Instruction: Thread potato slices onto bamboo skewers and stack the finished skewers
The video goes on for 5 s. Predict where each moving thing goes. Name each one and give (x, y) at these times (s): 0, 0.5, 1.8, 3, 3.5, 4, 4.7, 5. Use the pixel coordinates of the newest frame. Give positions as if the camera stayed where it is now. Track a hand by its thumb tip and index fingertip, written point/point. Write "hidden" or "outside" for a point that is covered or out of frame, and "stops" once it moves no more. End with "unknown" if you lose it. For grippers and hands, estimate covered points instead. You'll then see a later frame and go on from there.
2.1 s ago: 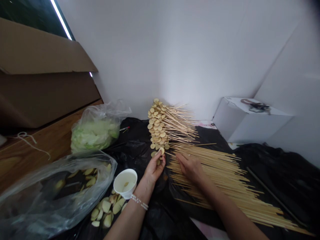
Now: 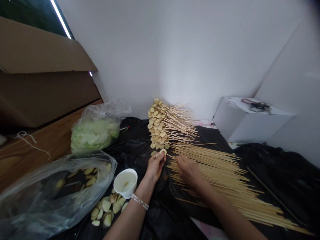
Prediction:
large round potato slice: (163, 152) (164, 153) (163, 152) (166, 153) (165, 153) (169, 155) (173, 152) (172, 153)
left hand: (166, 152)/(163, 153) (167, 153)/(165, 153) (166, 152)/(164, 153) (167, 153)/(166, 154) (168, 153)/(167, 155) (172, 156)/(171, 158) (162, 154)/(166, 149) (163, 153)/(163, 151)
right hand: (181, 163)/(178, 164) (181, 165)/(177, 165) (180, 161)/(179, 163) (177, 159)/(177, 163) (178, 160)/(177, 164) (177, 160)/(176, 164) (180, 156)/(180, 160) (179, 157)/(179, 160)

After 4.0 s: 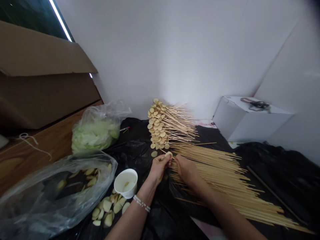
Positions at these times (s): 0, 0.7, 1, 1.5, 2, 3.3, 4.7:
left hand: (172, 156)/(171, 158) (162, 154)/(165, 149) (162, 153)/(162, 151) (161, 151)/(160, 150) (158, 151)/(157, 150) (162, 151)/(161, 151) (163, 152)/(162, 152)

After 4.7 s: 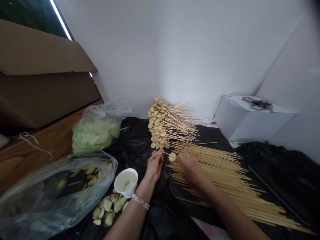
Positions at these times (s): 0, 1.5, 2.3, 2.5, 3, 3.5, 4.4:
small potato slice: (161, 151) (161, 151) (164, 153) (165, 153) (167, 152) (166, 151) (169, 147)
small potato slice: hidden hidden hidden hidden hidden (160, 160) (162, 153)
left hand: (164, 151)/(162, 152) (163, 151)/(162, 152) (167, 153)/(166, 154) (167, 153)/(167, 153) (169, 153)/(169, 154) (161, 152)/(163, 149) (163, 152)/(163, 150)

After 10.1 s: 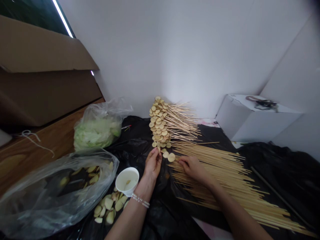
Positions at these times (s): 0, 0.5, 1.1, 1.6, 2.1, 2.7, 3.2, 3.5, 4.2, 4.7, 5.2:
bamboo skewer: (178, 159) (177, 160) (177, 160) (176, 160) (177, 160) (176, 160) (176, 159) (179, 152) (177, 110) (170, 109) hidden
large round potato slice: (171, 157) (171, 158) (171, 158) (170, 158) (170, 158) (170, 158) (170, 157) (173, 148) (171, 107) (164, 107) hidden
small potato slice: (166, 154) (166, 155) (166, 154) (165, 154) (165, 154) (165, 154) (165, 153) (168, 144) (166, 104) (161, 105) hidden
small potato slice: (159, 149) (159, 150) (161, 151) (161, 151) (161, 151) (161, 151) (161, 151) (164, 141) (162, 102) (157, 103) hidden
left hand: (159, 149)/(157, 149) (160, 150)/(157, 150) (161, 149)/(161, 150) stops
right hand: (179, 161)/(178, 167) (179, 162)/(178, 168) (179, 161)/(179, 168) (179, 161)/(179, 169) (179, 162)/(179, 169) (179, 162)/(177, 168) (178, 161)/(177, 167) (181, 154)/(178, 157) (178, 112)/(176, 112) (168, 108)/(165, 109) (178, 117)/(175, 118)

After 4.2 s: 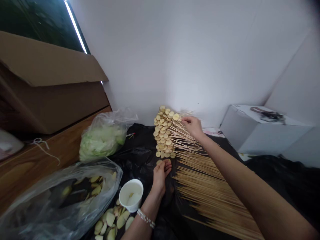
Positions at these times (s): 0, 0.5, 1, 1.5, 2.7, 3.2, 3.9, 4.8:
bamboo skewer: (182, 120) (175, 118) hidden hidden hidden hidden hidden hidden
large round potato slice: (177, 117) (169, 116) hidden hidden hidden hidden hidden hidden
white cup: (131, 195) (131, 195) (131, 195) (131, 195) (131, 195) (131, 195) (142, 194) (157, 185)
left hand: (166, 160)/(169, 160) (165, 160)/(168, 161) (166, 160)/(169, 160) (168, 162)/(169, 160) (177, 163)/(178, 162) (180, 164)/(186, 163) (144, 204)/(137, 179) (128, 193)/(121, 184)
right hand: (183, 121)/(181, 121) (173, 117)/(170, 118) (183, 127)/(180, 128) (200, 164)/(198, 166) (194, 167)/(193, 166) (187, 176)/(184, 171) (190, 176)/(185, 171) (190, 176)/(186, 173)

